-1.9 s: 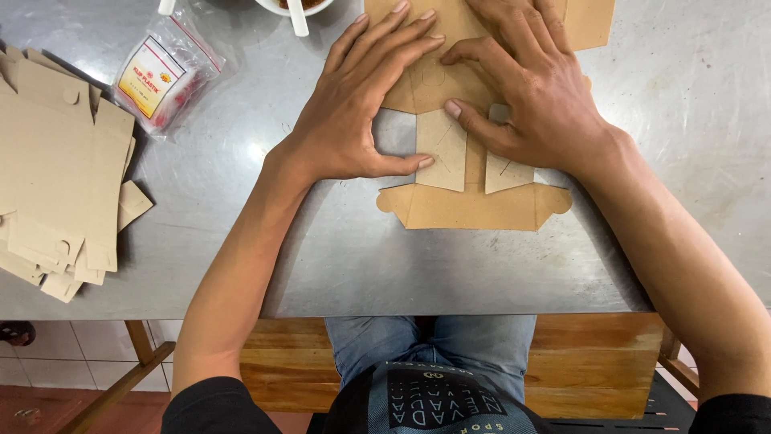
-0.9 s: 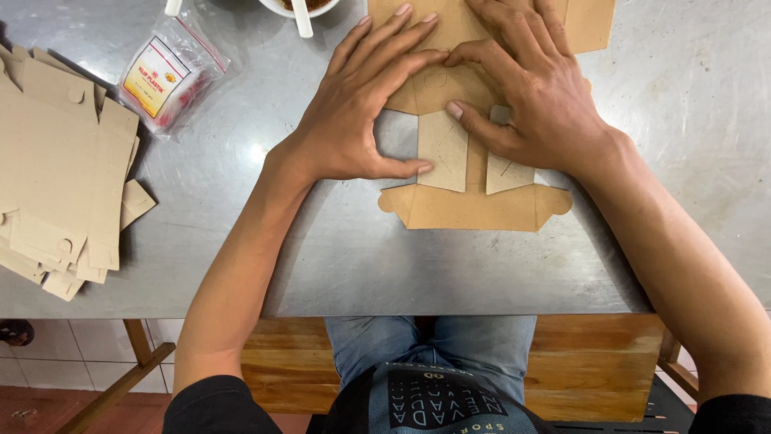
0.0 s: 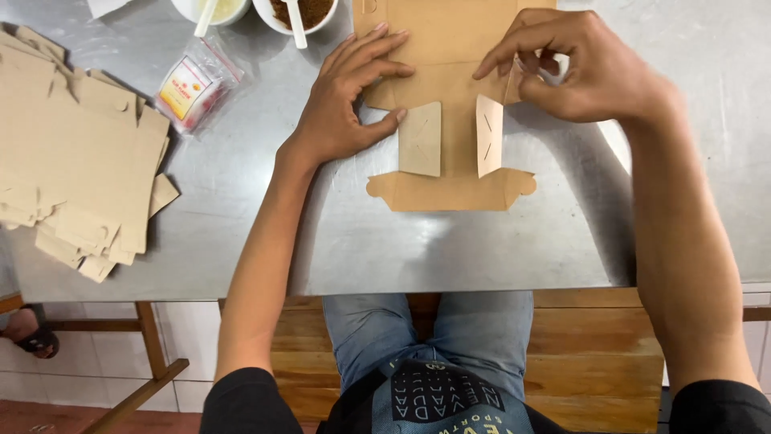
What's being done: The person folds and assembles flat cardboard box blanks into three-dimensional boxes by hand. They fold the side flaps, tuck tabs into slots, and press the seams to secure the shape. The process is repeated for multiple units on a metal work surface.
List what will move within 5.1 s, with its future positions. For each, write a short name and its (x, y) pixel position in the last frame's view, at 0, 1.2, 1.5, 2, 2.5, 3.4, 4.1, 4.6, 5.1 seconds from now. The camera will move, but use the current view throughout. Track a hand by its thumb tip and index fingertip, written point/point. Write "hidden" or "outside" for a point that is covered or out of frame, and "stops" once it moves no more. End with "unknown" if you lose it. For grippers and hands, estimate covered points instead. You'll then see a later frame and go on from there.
brown cardboard box blank: (452, 82) (474, 116) (473, 124) (468, 124) (444, 154) (407, 100) (400, 96) (362, 122) (353, 123)
left hand: (405, 109)/(412, 74) (385, 90)/(387, 78) (468, 115)/(427, 57) (503, 188)/(495, 123) (448, 232)/(440, 182) (496, 159)/outside (470, 66)/(451, 54) (421, 115)/(420, 93) (447, 185)/(424, 29)
right hand: (532, 75)/(481, 75) (553, 104)/(567, 114) (496, 99)/(534, 83) (546, 3)/(554, 31) (526, 39)/(528, 11) (513, 23)/(509, 30) (487, 57)/(482, 48) (484, 53)/(478, 38) (451, 155)/(446, 19)

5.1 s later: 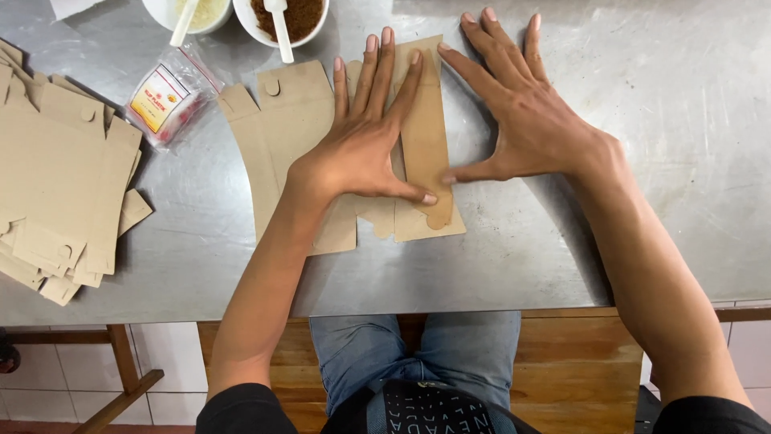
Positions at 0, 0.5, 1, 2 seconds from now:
left hand: (439, 209)/(418, 54) (439, 212)/(411, 52) (439, 214)/(421, 61) (429, 178)/(421, 59)
right hand: (445, 183)/(442, 47) (432, 170)/(448, 26) unknown

